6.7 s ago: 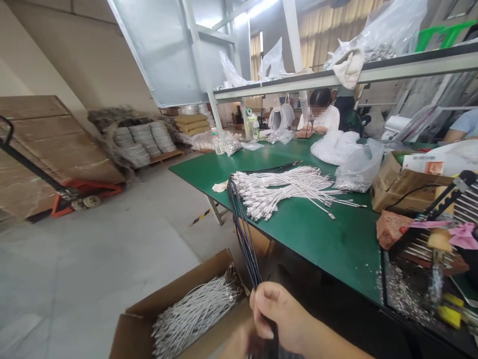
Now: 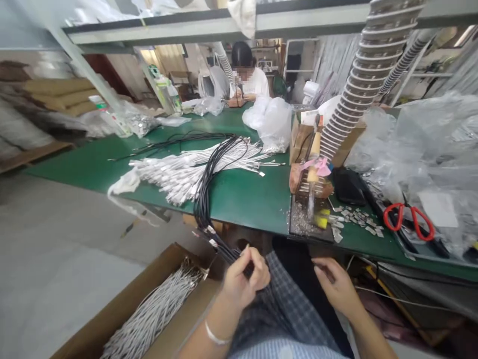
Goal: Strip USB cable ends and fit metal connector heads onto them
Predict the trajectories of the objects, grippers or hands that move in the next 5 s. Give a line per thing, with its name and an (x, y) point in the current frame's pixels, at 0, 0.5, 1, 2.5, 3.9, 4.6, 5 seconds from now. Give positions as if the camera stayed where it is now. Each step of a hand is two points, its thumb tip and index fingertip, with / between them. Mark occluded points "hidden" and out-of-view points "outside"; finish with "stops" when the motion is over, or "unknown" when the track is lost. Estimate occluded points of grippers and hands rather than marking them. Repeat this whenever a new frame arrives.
bundle of black USB cables: (202, 207) (201, 227) (209, 210) (222, 200) (224, 197) (229, 193) (230, 193)
thin silver solder wire: hidden (275, 320) (286, 287) hidden hidden (314, 230) (314, 230)
left hand: (251, 245)/(259, 268) (246, 283)/(265, 288) (262, 253)/(269, 280) (305, 266)/(304, 276) (299, 241)/(297, 248) (304, 231)/(302, 237) (305, 230)/(303, 238)
right hand: (314, 266)/(309, 264) (282, 336)/(280, 330) (291, 286)/(290, 295) (319, 265)/(314, 261) (319, 253)/(314, 244) (317, 239)/(318, 234) (318, 240)/(318, 234)

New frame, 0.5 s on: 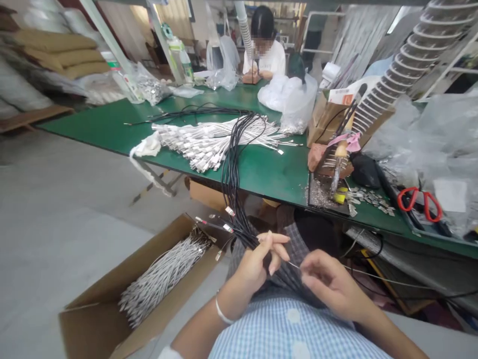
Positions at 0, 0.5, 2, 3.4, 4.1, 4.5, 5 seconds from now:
bundle of black USB cables: (231, 184) (235, 173) (246, 166) (248, 164) (255, 159) stops
thin silver solder wire: (294, 265) (302, 244) hidden hidden (331, 199) stops
left hand: (273, 233)/(287, 240) (285, 213)/(290, 235) (323, 226)/(321, 235) (317, 208)/(315, 213) (322, 199)/(320, 205) stops
right hand: (301, 275)/(298, 273) (307, 243)/(305, 251) (336, 225)/(333, 221) (334, 219)/(332, 210) (334, 207)/(337, 201) stops

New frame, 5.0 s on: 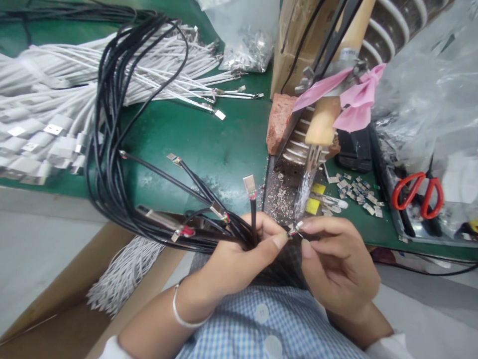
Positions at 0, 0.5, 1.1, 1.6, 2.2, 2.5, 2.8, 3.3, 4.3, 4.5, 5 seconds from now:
bundle of black USB cables: (107, 179) (107, 179) (106, 178) (103, 181) (100, 182) (99, 183) (96, 181) (98, 190) (99, 182) stops
left hand: (284, 237)/(278, 248) (283, 238)/(279, 248) (279, 257)/(269, 275) (275, 261)/(265, 280) (275, 266)/(267, 280) (274, 268)/(269, 281) (269, 263)/(267, 275) (253, 253)/(260, 268) (266, 269)/(269, 291) (270, 273)/(275, 287) (274, 272)/(268, 277)
right hand: (304, 248)/(308, 253) (303, 248)/(307, 252) (299, 262)/(301, 264) (297, 261)/(303, 269) (293, 260)/(300, 264) (290, 261)/(293, 267) (292, 266)/(297, 270) (283, 301)/(293, 306) (300, 256)/(303, 272) (298, 257)/(301, 273) (298, 268)/(300, 276)

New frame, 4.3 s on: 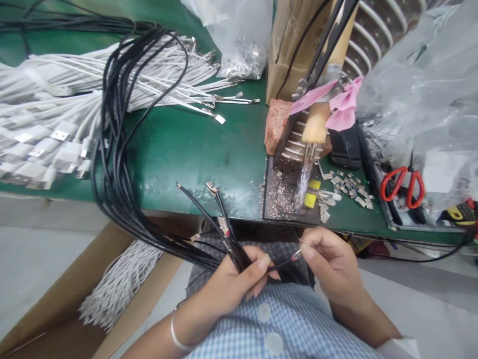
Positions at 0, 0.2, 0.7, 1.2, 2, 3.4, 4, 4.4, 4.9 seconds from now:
left hand: (270, 258)/(274, 280) (274, 261)/(279, 277) (278, 262)/(272, 267) (277, 254)/(270, 259) (279, 231)/(275, 236) (282, 230)/(275, 230) (282, 224)/(273, 231) (280, 222)/(278, 233) (284, 221)/(279, 230)
right hand: (301, 245)/(304, 260) (299, 247)/(303, 260) (300, 255)/(302, 262) (306, 247)/(305, 249) (303, 237)/(304, 242) (303, 235)/(306, 240) (302, 237)/(305, 242) (300, 233)/(302, 239) (301, 232)/(302, 236)

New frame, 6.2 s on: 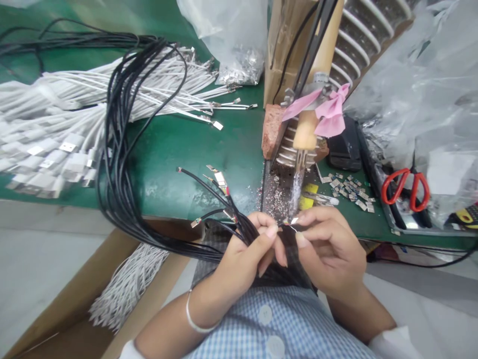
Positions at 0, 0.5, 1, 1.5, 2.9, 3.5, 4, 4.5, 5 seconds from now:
thin silver solder wire: (294, 229) (294, 230) (296, 239) (294, 253) (293, 242) (294, 229) (294, 230) (295, 231) (296, 242)
left hand: (277, 224)/(275, 234) (275, 224)/(274, 234) (277, 234)/(275, 247) (286, 248)/(278, 262) (280, 245)/(280, 251) (283, 231)/(282, 236) (284, 230)/(281, 236) (283, 230)/(280, 236) (284, 242)/(281, 247)
right hand: (299, 237)/(300, 243) (299, 238)/(300, 244) (300, 245)/(302, 255) (306, 260)/(304, 276) (300, 249)/(300, 260) (301, 238)/(299, 247) (300, 238)/(300, 247) (301, 240)/(301, 249) (303, 251)/(303, 260)

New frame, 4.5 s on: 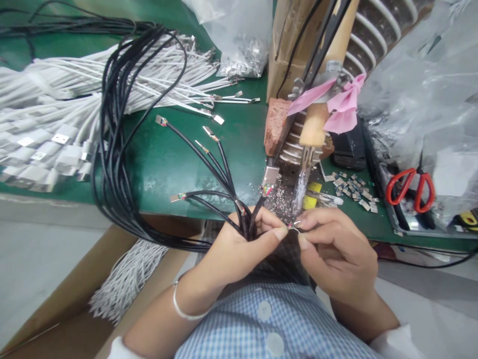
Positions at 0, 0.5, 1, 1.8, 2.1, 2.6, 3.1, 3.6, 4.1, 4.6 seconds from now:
thin silver solder wire: (297, 231) (298, 242) (298, 242) (297, 228) (296, 230) (297, 240) hidden hidden hidden hidden
left hand: (285, 230)/(282, 235) (286, 242)/(283, 247) (284, 240)/(285, 246) (284, 226)/(276, 234) (284, 226)/(276, 235) (285, 239)/(275, 247) (289, 257)/(276, 265) (292, 262)/(280, 284) (291, 264)/(281, 287) (285, 263)/(278, 284)
right hand: (303, 240)/(304, 250) (305, 252)/(305, 262) (303, 246)/(305, 259) (300, 232)/(304, 243) (299, 233)/(302, 245) (301, 244)/(304, 257) (307, 262)/(317, 281) (309, 264)/(311, 274) (309, 263)/(315, 280) (306, 260)/(315, 276)

